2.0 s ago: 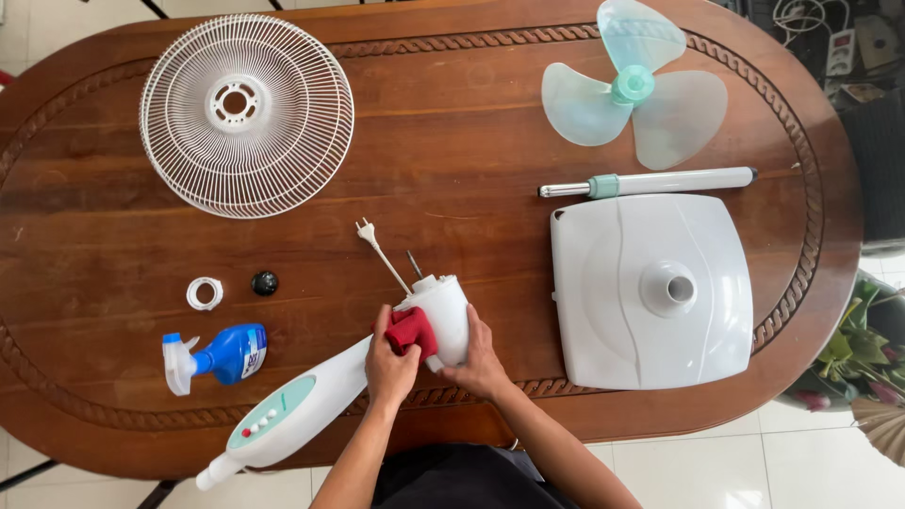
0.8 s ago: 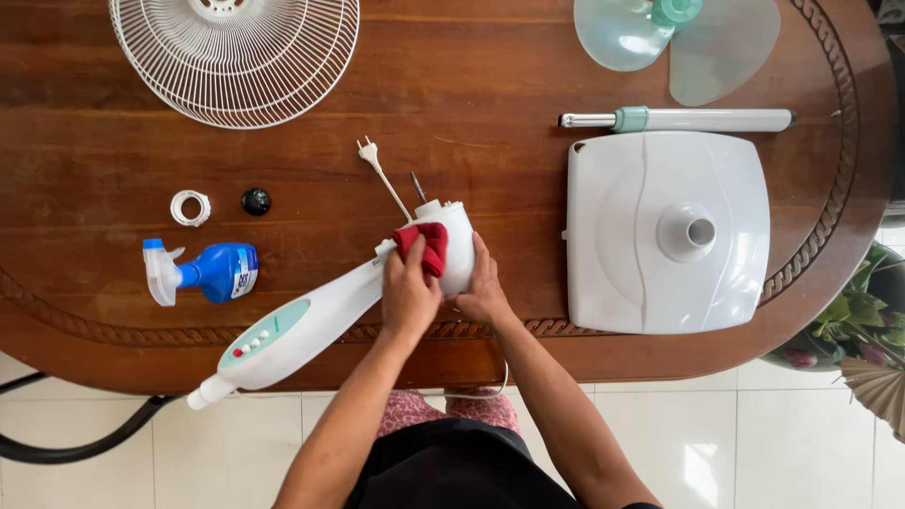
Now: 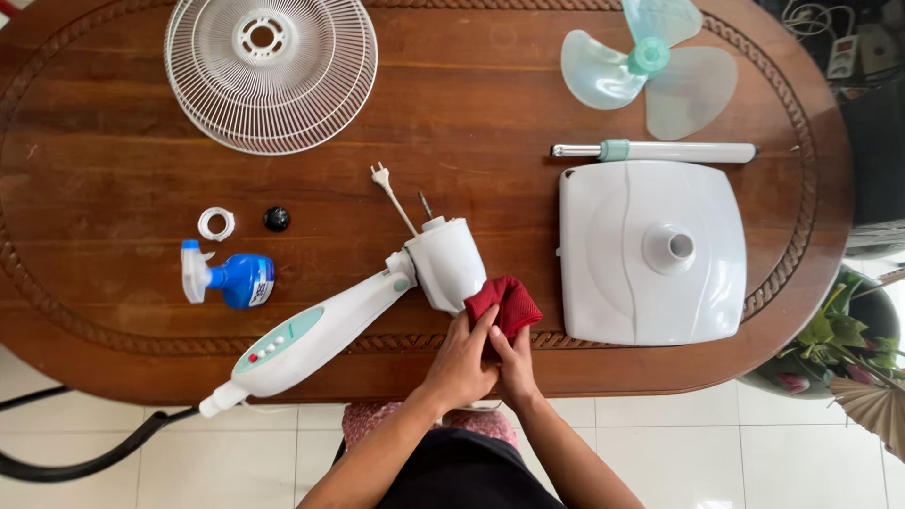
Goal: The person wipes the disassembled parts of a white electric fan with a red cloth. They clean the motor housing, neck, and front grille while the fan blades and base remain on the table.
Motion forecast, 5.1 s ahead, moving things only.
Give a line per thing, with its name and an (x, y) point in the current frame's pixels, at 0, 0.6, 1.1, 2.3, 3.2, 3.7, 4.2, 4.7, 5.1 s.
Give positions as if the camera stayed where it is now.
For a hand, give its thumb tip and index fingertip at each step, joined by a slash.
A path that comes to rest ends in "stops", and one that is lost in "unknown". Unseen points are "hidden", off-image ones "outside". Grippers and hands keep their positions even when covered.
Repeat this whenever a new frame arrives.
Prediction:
red cloth: (505, 304) (468, 278) (467, 280) (584, 336) (576, 347) (527, 328) (526, 319) (496, 349) (483, 346)
white fan motor housing with neck and cord: (356, 308) (371, 297) (356, 299) (485, 350) (502, 387) (442, 378) (372, 371) (360, 340) (357, 337)
left hand: (495, 363)/(492, 302) (459, 320)/(452, 287) (410, 311)/(391, 260) (480, 380)/(478, 353) (494, 408)/(491, 358) (449, 404)/(454, 350) (389, 396)/(402, 346) (383, 358)/(386, 319) (384, 358)/(390, 323)
right hand: (494, 329)/(502, 304) (454, 290)/(486, 256) (437, 296)/(490, 247) (583, 307)/(581, 287) (564, 321)/(609, 274) (516, 306)/(558, 265) (515, 267)/(474, 256) (528, 354)/(528, 299) (415, 348)/(428, 361)

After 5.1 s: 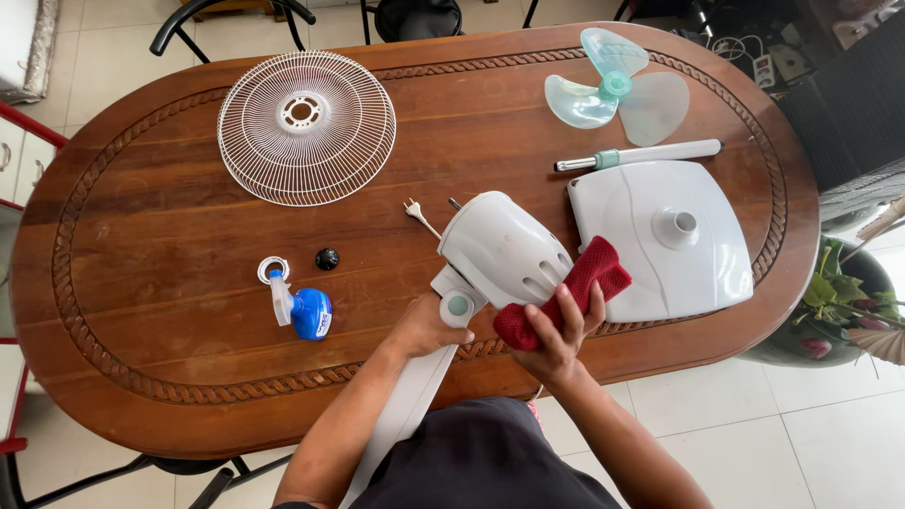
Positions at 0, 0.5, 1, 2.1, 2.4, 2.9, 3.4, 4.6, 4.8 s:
red cloth: (568, 290) (539, 303) (535, 300) (548, 240) (515, 266) (510, 271) (521, 279) (528, 307) (526, 297)
white fan motor housing with neck and cord: (452, 311) (450, 310) (442, 310) (426, 342) (409, 354) stops
left hand: (469, 339)/(464, 312) (462, 342)/(450, 321) (455, 337)/(445, 321) (441, 355)/(432, 318) (439, 355)/(436, 327) (438, 343)/(427, 308) (431, 344)/(427, 312) (438, 352)/(439, 318) (437, 353)/(437, 319)
right hand: (504, 313)/(527, 308) (571, 273)/(566, 263) (524, 297)/(568, 277) (530, 259)/(573, 199) (493, 279)/(508, 232) (492, 286)/(506, 258) (517, 260)/(525, 243) (531, 289)/(519, 290) (542, 282)/(527, 275)

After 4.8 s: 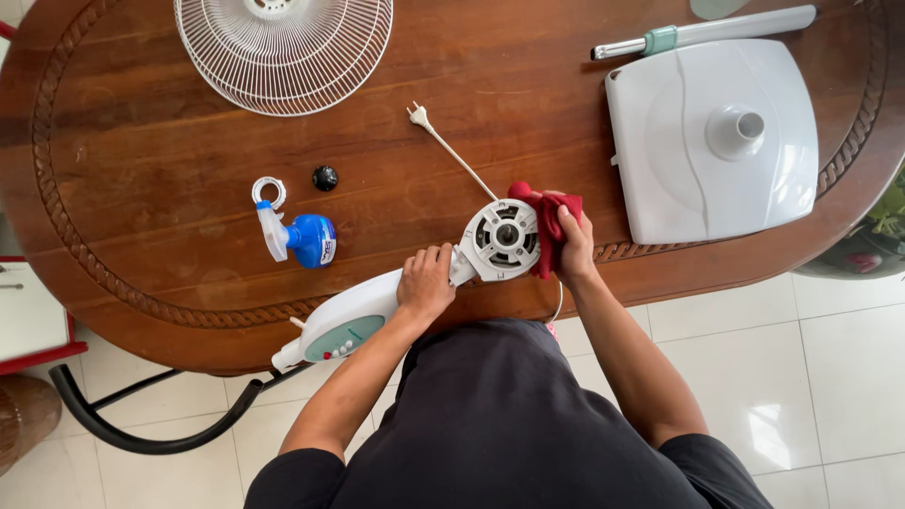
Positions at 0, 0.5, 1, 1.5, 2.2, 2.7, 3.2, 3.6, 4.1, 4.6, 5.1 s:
red cloth: (549, 223) (555, 228) (542, 228) (539, 249) (516, 266) (518, 271) (517, 266) (544, 282) (605, 287) (626, 261) (629, 256)
white fan motor housing with neck and cord: (419, 280) (419, 276) (416, 268) (419, 274) (416, 275) (416, 274) (418, 265) (437, 263) (475, 261) (479, 251) (522, 260)
left hand: (450, 281)/(449, 247) (446, 278)/(448, 244) (451, 267)/(447, 238) (453, 273)/(445, 237) (449, 272)/(449, 238) (453, 272)/(449, 239) (453, 262)/(454, 229) (471, 272)/(469, 227) (512, 268)/(509, 229) (516, 257)/(509, 227) (626, 281)/(588, 223)
right hand: (568, 208)/(551, 198) (562, 216)/(551, 215) (517, 261)/(543, 226) (517, 267)/(540, 237) (519, 292)/(505, 269) (525, 292)/(517, 269) (525, 284)/(519, 265) (544, 300)/(545, 282) (607, 305)/(612, 283) (640, 270)/(646, 248) (635, 249)/(625, 235)

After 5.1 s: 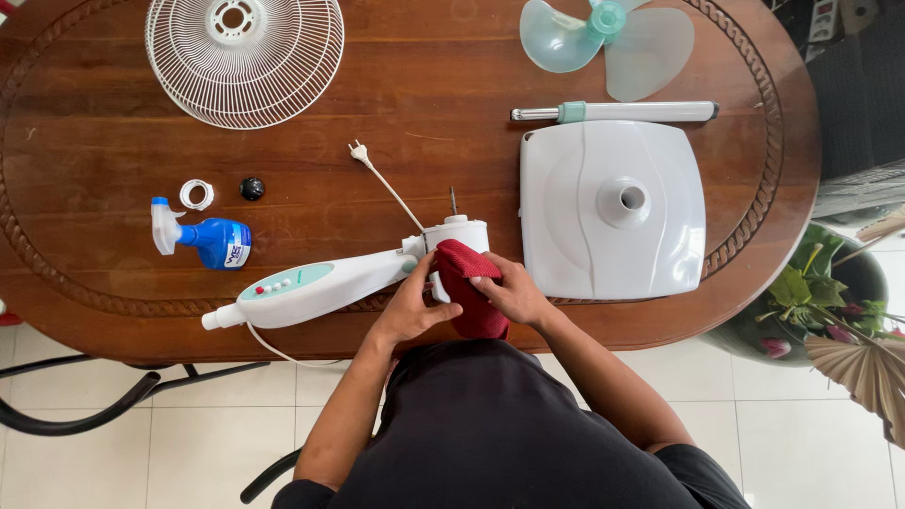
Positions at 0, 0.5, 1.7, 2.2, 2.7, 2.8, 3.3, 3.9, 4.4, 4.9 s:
red cloth: (470, 286) (446, 276) (431, 260) (430, 249) (435, 257) (430, 268) (416, 301) (367, 260) (353, 269) (340, 277)
white fan motor housing with neck and cord: (368, 274) (360, 276) (370, 268) (369, 267) (370, 271) (370, 269) (365, 267) (359, 266) (342, 268) (329, 273)
left hand: (459, 307)/(442, 252) (425, 293)/(434, 273) (471, 292)/(453, 251) (475, 259)/(450, 232) (467, 281)/(450, 250) (457, 301)/(444, 269) (405, 296)/(416, 288) (414, 287)/(390, 246) (392, 281)/(384, 246) (384, 287)/(377, 251)
right hand: (471, 279)/(472, 267) (480, 251)/(482, 250) (460, 299)/(481, 232) (459, 290)/(484, 237) (456, 287)/(486, 241) (451, 293)/(493, 241) (476, 292)/(505, 234) (438, 279)/(447, 226) (428, 275)/(429, 231) (425, 275)/(427, 234)

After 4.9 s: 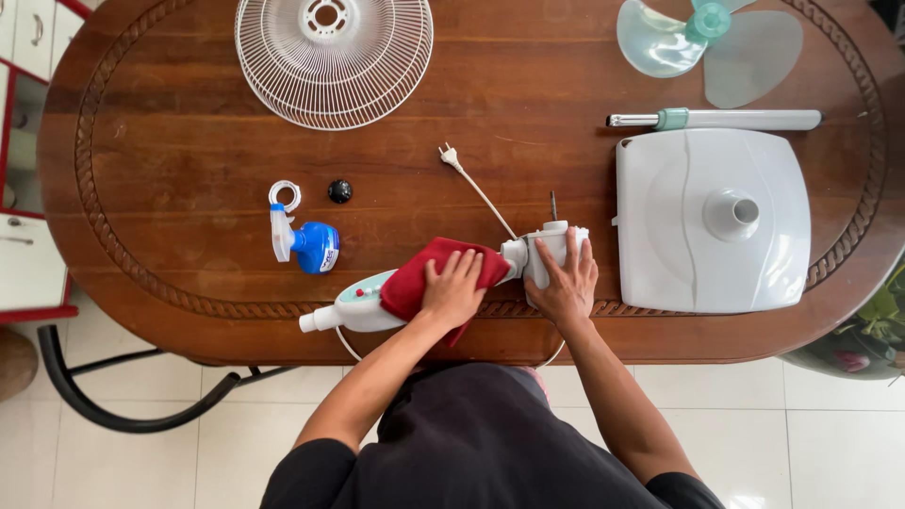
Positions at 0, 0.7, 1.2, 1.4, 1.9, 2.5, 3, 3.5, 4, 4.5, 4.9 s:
red cloth: (438, 280) (423, 286) (440, 276) (440, 278) (444, 274) (412, 283) (430, 274) (432, 274) (434, 268) (383, 291) (409, 280)
left hand: (483, 292)/(477, 255) (462, 305)/(463, 267) (491, 292)/(476, 244) (496, 285)/(474, 254) (494, 275)/(486, 246) (445, 318)/(462, 280) (488, 296)/(473, 242) (492, 284)/(478, 250) (475, 283)/(487, 253) (417, 327)/(427, 283) (451, 304)/(455, 259)

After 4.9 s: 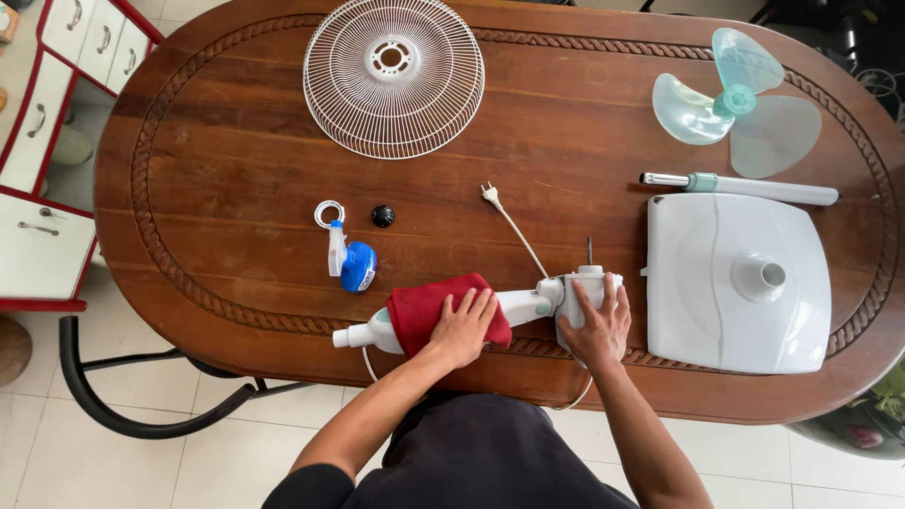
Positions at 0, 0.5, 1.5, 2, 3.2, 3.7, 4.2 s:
red cloth: (444, 312) (429, 317) (452, 306) (448, 309) (372, 349) (383, 341) (432, 333)
left hand: (484, 340)/(492, 295) (463, 346)/(475, 303) (498, 333)/(498, 280) (514, 309)/(494, 295) (401, 360)/(396, 309) (407, 358)/(423, 309) (459, 355)/(483, 332)

